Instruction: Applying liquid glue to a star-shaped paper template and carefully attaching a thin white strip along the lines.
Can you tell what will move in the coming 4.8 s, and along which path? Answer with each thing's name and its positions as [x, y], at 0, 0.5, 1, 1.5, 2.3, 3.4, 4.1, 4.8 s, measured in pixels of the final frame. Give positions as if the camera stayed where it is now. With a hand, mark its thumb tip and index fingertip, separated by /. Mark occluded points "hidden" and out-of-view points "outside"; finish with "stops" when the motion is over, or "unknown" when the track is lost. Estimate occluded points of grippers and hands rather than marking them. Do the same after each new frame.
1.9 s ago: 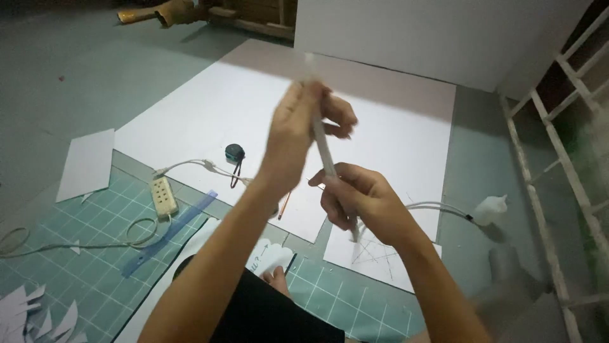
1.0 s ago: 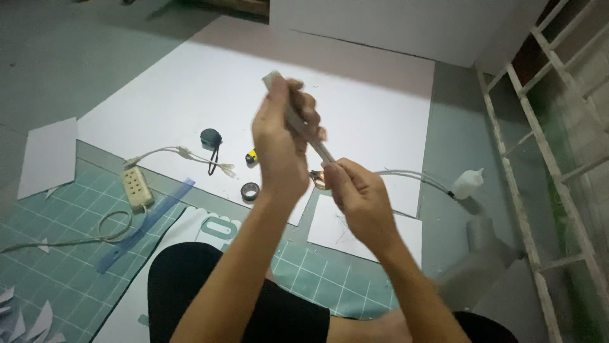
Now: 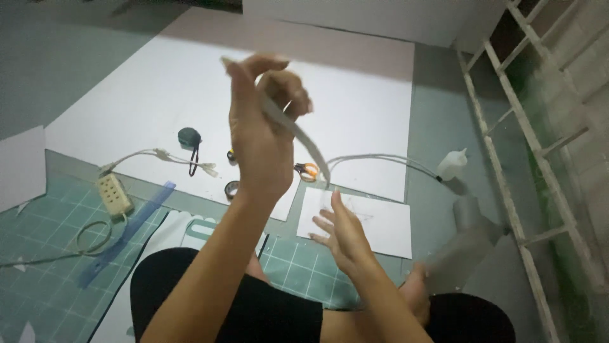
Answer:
thin white flexible strip: [309, 148] [327, 157] [323, 185] [328, 186] [286, 173] [273, 176] [285, 179] [272, 184]
left hand: [230, 79]/[284, 70] [310, 116]/[333, 127] [383, 175]/[380, 167] [374, 222]/[386, 201] [274, 179]/[278, 183] [309, 190]/[315, 186] [323, 202]/[325, 213] [322, 205]/[324, 206]
right hand: [337, 194]/[331, 203] [346, 199]/[342, 173] [383, 202]/[378, 187] [393, 213]/[391, 211] [343, 176]/[344, 186] [337, 185]/[336, 185] [354, 201]/[355, 184] [354, 200]/[363, 174]

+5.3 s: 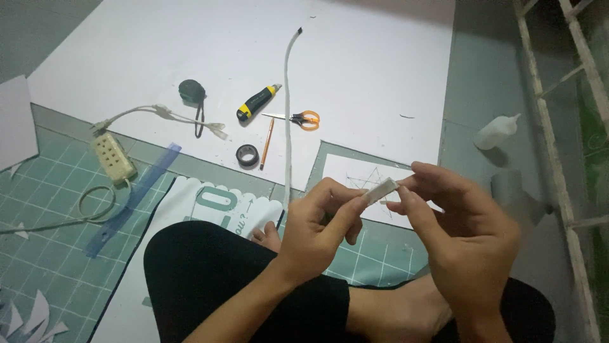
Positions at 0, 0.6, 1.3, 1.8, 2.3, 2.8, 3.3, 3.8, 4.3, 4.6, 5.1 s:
thin white flexible strip: [288, 176] [285, 179] [290, 182] [288, 184] [285, 183] [278, 184] stops
left hand: [362, 206]/[365, 201] [361, 205]/[366, 205] [359, 199]/[362, 203] [358, 200]/[361, 204] [354, 199]/[357, 194] [357, 202]/[353, 189] [350, 192]/[355, 195] [350, 193]/[355, 193] stops
right hand: [406, 201]/[418, 171] [402, 192]/[411, 163] [404, 191]/[403, 168] [389, 192]/[383, 169] [365, 211]/[389, 174] [366, 208]/[392, 171] [373, 202]/[388, 170] [364, 207]/[385, 172] [365, 205]/[387, 171] [364, 204]/[386, 172] [360, 208]/[390, 168]

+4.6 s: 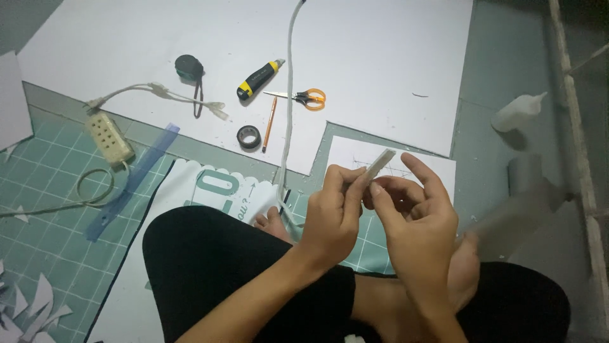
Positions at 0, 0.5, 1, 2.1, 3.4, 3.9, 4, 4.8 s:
left hand: [364, 185]/[364, 180] [362, 183]/[364, 179] [365, 186]/[364, 180] [364, 194]/[365, 178] [360, 189]/[363, 177] [359, 188]/[366, 179] [358, 189]/[365, 179] [369, 194]/[378, 189]
right hand: [377, 194]/[401, 160] [372, 198]/[406, 155] [374, 198]/[415, 156] [375, 198]/[420, 162] [377, 199]/[412, 165] [380, 188]/[413, 156] [380, 189]/[412, 156] [412, 183]/[413, 174]

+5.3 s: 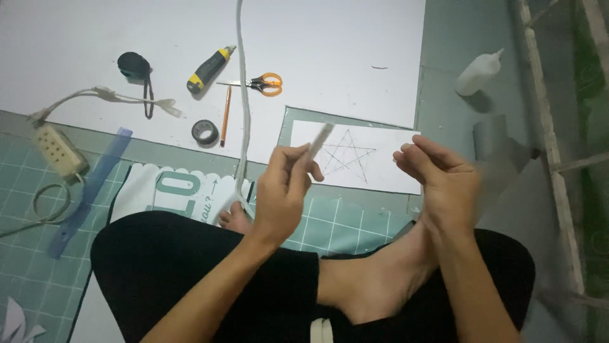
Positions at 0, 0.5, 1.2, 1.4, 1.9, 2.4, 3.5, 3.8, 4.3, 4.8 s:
thin white flexible strip: [243, 162] [245, 140] [248, 106] [248, 124] [245, 150] [231, 149] [239, 143] [242, 139] [238, 141] [233, 151]
white plastic glue bottle: [478, 74] [478, 74] [478, 74] [478, 74] [478, 74] [478, 74] [478, 74] [478, 74] [475, 73] [428, 132]
left hand: [302, 159]/[313, 153] [304, 146]/[310, 129] [278, 123]/[274, 115] [299, 134]/[293, 123] [325, 158]/[331, 148] [331, 156]/[334, 152] [329, 146]/[326, 146] [329, 143]/[327, 141] [328, 144]/[326, 143] [322, 135]/[318, 136]
right hand: [409, 152]/[415, 139] [403, 162]/[411, 148] [392, 166]/[402, 152] [395, 166]/[404, 152] [404, 160]/[411, 150] [440, 144]/[435, 149] [470, 99]/[477, 95] [509, 83]/[502, 82] [459, 92]/[480, 82] [412, 147]/[438, 127]

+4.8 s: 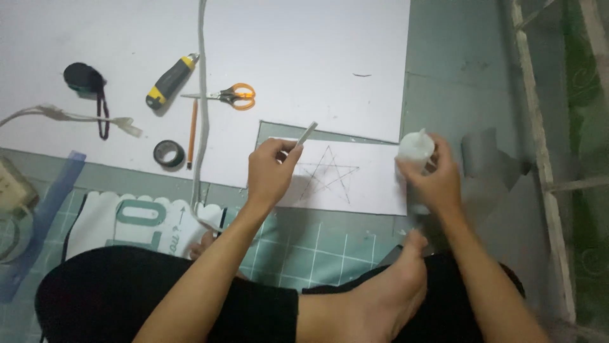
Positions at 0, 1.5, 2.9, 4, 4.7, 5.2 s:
white plastic glue bottle: [415, 152] [383, 188] [382, 186] [370, 195] stops
right hand: [398, 159]/[426, 137] [371, 199]/[390, 168] [371, 199]/[390, 163] [367, 209]/[370, 174] [366, 210]/[367, 169] [364, 209]/[368, 168]

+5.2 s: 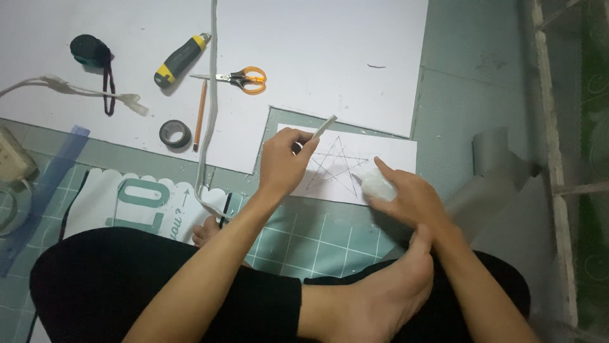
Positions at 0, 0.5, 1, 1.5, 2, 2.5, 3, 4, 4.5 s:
white plastic glue bottle: [377, 186] [377, 187] [377, 185] [375, 186] [379, 182] [462, 138] stops
left hand: [316, 136]/[312, 139] [316, 137]/[312, 138] [315, 137]/[312, 139] [315, 137]/[312, 139] [315, 137]/[312, 140] [331, 153]/[325, 153] [344, 167]/[343, 171] [348, 171]/[348, 174] [345, 171]/[348, 172]
right hand: [371, 200]/[377, 159] [369, 201]/[375, 158] [369, 199]/[375, 159] [369, 200]/[373, 159] [372, 198]/[378, 156] [439, 137]/[474, 128] [436, 170]/[463, 167] [377, 162]/[368, 158] [376, 162]/[369, 159]

